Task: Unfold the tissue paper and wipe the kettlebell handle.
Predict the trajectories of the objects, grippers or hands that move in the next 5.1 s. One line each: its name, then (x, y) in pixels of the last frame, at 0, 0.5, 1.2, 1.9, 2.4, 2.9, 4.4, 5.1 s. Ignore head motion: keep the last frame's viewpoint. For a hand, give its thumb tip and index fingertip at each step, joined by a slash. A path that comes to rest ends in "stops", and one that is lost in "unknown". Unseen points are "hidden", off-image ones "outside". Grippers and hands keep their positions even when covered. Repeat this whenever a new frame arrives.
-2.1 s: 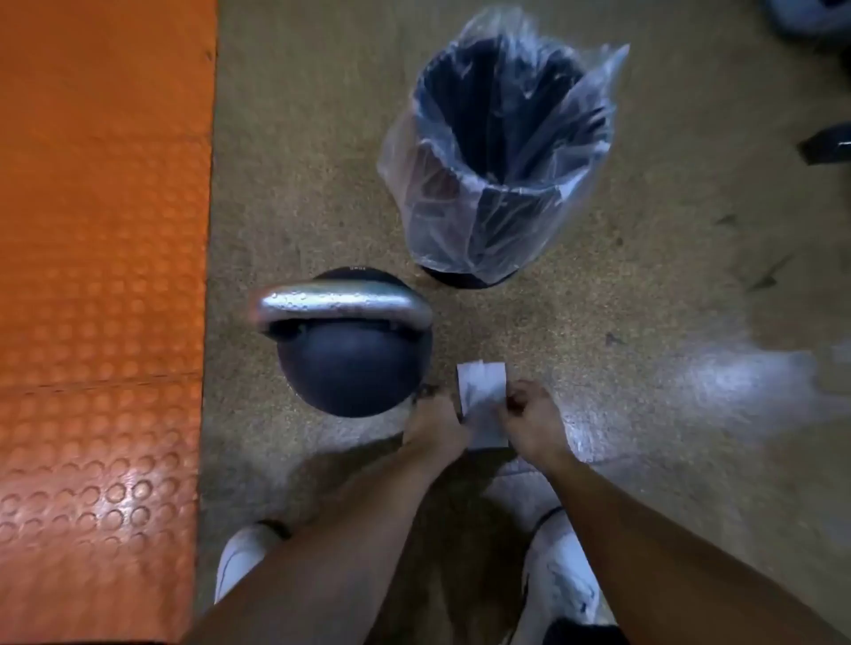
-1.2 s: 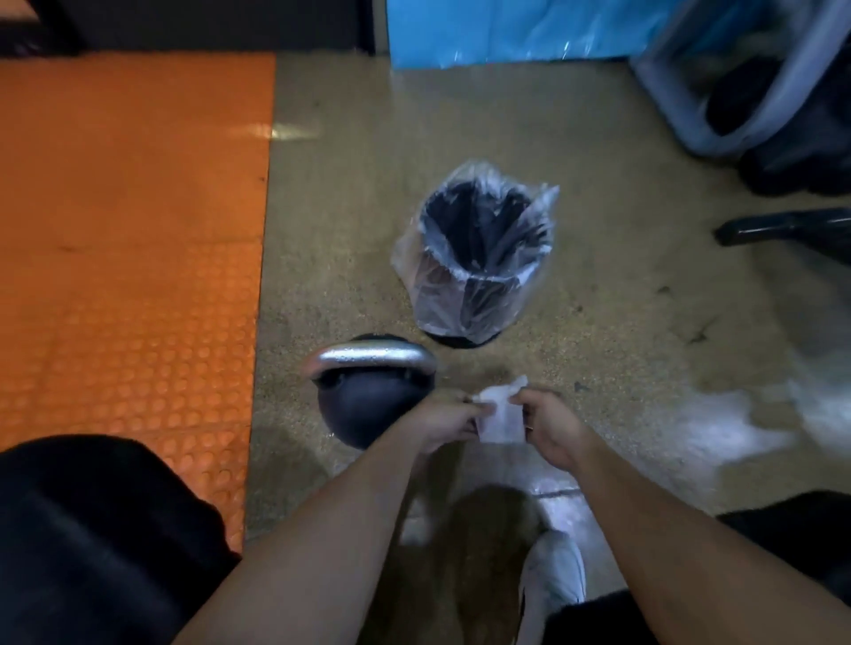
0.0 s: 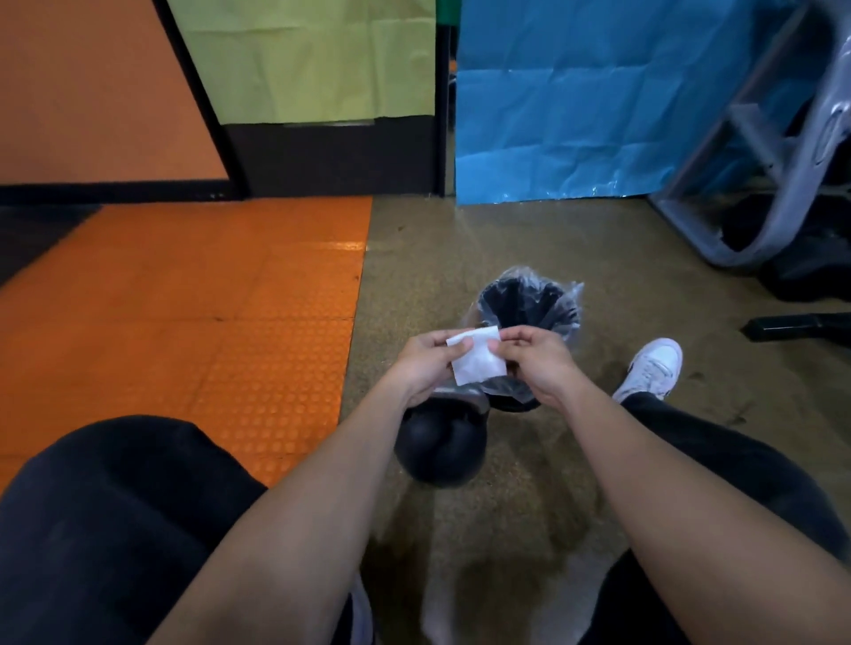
white tissue paper: (477, 355) (378, 373) (387, 418) (387, 420) (391, 389) (388, 395) (391, 388) (393, 395)
left hand: (471, 346)/(475, 338) (374, 365)/(377, 365) (383, 409)/(396, 407) (383, 410)/(396, 406) (385, 384)/(395, 386) (380, 389)/(393, 390) (379, 379)/(399, 384) (387, 407)/(398, 390)
right hand: (490, 347)/(492, 342) (508, 366)/(493, 379) (507, 395)/(480, 409) (507, 397)/(480, 409) (506, 393)/(480, 409) (508, 395)/(480, 409) (508, 397)/(481, 413) (507, 399)/(483, 416)

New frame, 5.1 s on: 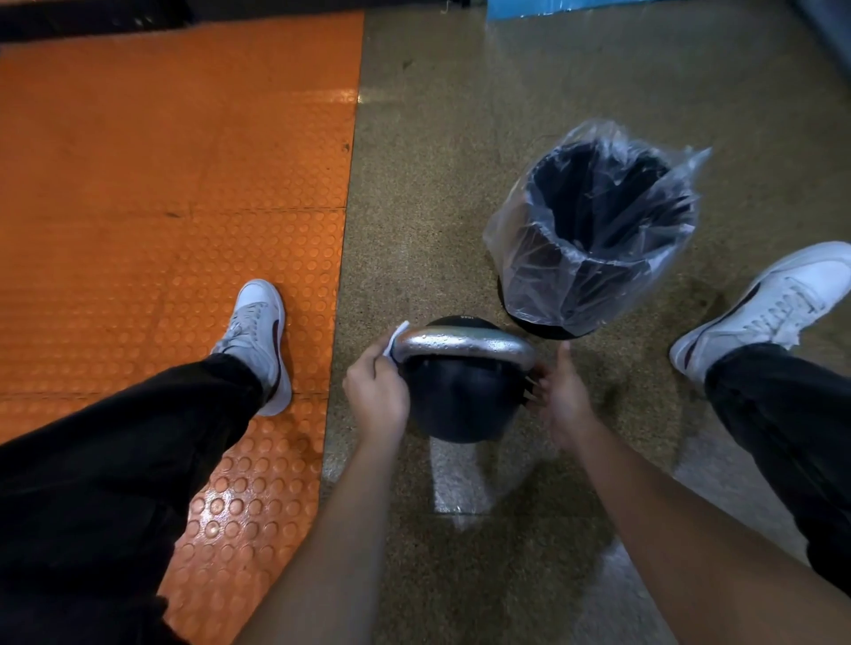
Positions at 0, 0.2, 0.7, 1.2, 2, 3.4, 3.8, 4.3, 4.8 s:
white tissue paper: (394, 346) (394, 368) (394, 349) (395, 367) (398, 374) (395, 351) (397, 363) (401, 372) (398, 355)
left hand: (384, 365)/(401, 336) (388, 384)/(395, 360) (387, 373)/(391, 342) (392, 381)/(389, 343) (397, 391)/(393, 361) (395, 373)/(392, 333) (402, 384)/(390, 343) (407, 392)/(392, 359) (404, 378)/(385, 343)

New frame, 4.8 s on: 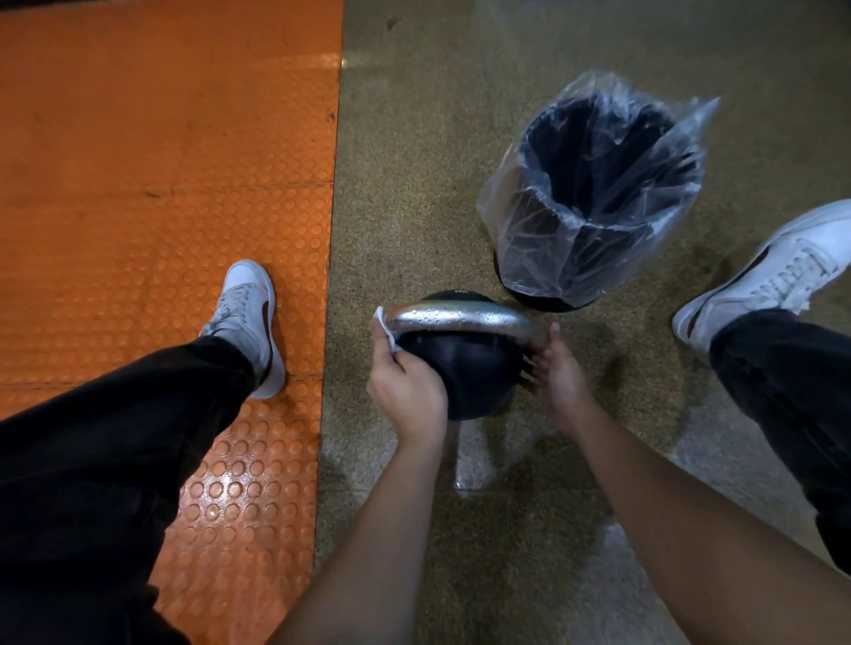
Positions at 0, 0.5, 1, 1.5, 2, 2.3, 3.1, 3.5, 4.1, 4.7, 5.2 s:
white tissue paper: (388, 332) (394, 342) (401, 347) (401, 348) (404, 347) (406, 345) (413, 341) (410, 343) (402, 342) (410, 348) (420, 337)
left hand: (396, 356)/(374, 320) (407, 361)/(379, 327) (407, 356)/(388, 331) (401, 364)/(387, 335) (408, 353)/(392, 348) (403, 351)/(394, 349) (410, 344)/(404, 346) (406, 345)/(400, 350) (402, 345)/(394, 349) (404, 353)/(396, 359) (411, 342)/(392, 347)
right hand: (552, 328)/(516, 341) (545, 333)/(515, 341) (540, 337)/(517, 341) (537, 340)/(515, 343) (535, 347)/(518, 347) stops

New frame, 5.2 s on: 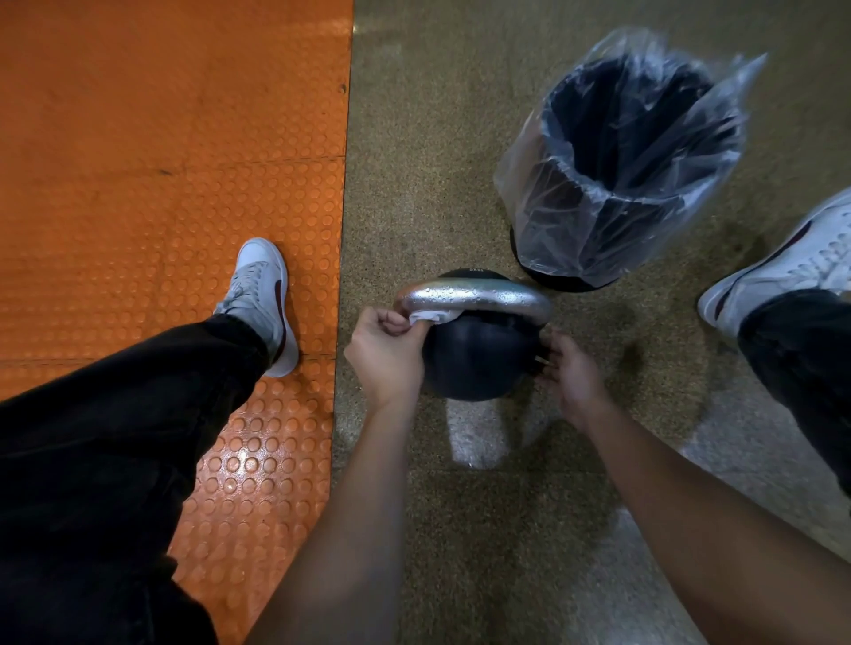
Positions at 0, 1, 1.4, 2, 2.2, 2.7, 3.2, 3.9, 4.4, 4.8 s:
left hand: (424, 321)/(405, 327) (438, 305)/(450, 298) (428, 327)/(436, 306) (424, 324)/(436, 309) (423, 324)/(433, 310) (429, 323)/(436, 309) (431, 321)/(436, 304) (426, 322)/(432, 308) (418, 326)/(420, 310) (418, 327)/(419, 311)

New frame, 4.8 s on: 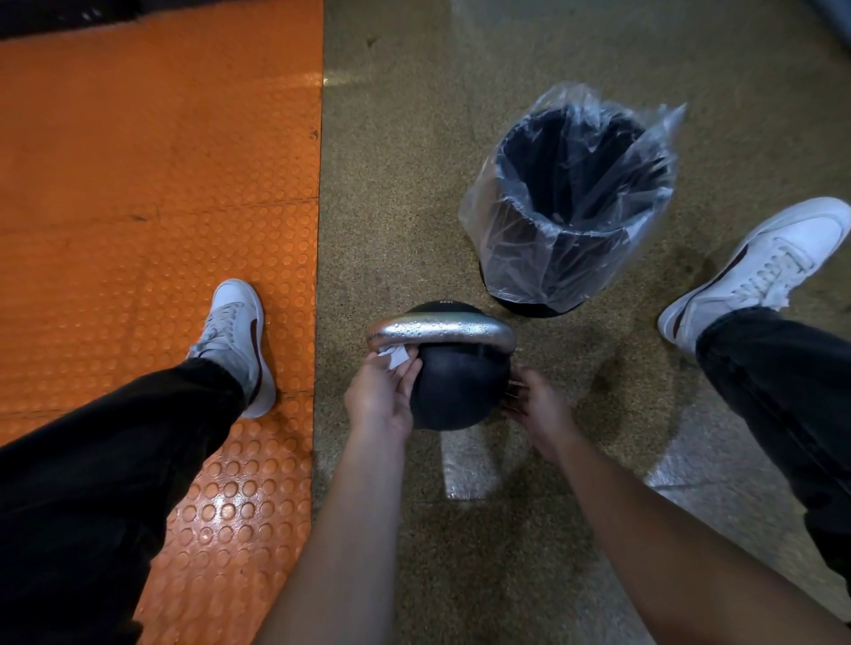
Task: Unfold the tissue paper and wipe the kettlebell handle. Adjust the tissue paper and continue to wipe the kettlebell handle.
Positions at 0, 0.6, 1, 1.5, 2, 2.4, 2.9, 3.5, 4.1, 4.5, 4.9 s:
white tissue paper: (395, 355) (395, 356) (392, 357) (382, 355) (411, 280) (426, 227) (448, 197) (453, 193) (431, 177) (432, 190) (450, 209)
left hand: (391, 361)/(392, 345) (392, 361)/(385, 352) (388, 363)/(383, 356) (368, 351)/(359, 345) (388, 255)/(396, 258) (413, 199)/(419, 196) (430, 234)/(428, 204) (409, 172)/(408, 189) (411, 121)/(453, 175) (424, 159)/(437, 179) (432, 176)/(434, 145)
right hand: (520, 372)/(500, 374) (519, 373)/(500, 376) (518, 371)/(502, 374) (524, 367)/(505, 370) (498, 226)/(497, 212) (438, 215)/(442, 212) (475, 172)/(473, 169) (490, 179)/(502, 172) (441, 202)/(445, 155) (456, 192)/(459, 194) (477, 184)/(464, 179)

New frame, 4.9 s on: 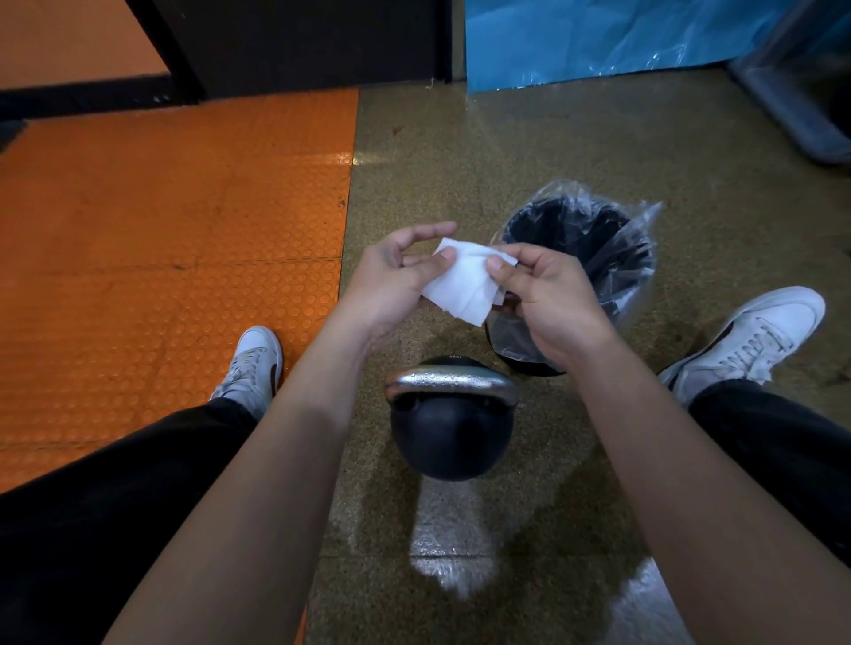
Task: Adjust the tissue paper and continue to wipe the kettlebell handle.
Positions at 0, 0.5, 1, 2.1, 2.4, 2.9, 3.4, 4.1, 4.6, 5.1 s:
white tissue paper: (467, 281) (466, 287) (451, 283) (408, 361) (386, 377) (408, 361) (394, 368) (401, 364) (421, 359) (417, 356)
left hand: (454, 255)/(456, 231) (457, 296)/(456, 266) (443, 271)/(451, 270) (407, 360)/(406, 378) (385, 367)/(393, 382) (401, 346)/(400, 355) (393, 366)/(393, 387) (396, 361)/(397, 369) (412, 348)/(431, 370) (403, 346)/(398, 374)
right hand: (489, 263)/(479, 258) (494, 263)/(497, 242) (484, 273)/(487, 248) (531, 382)/(506, 402) stops

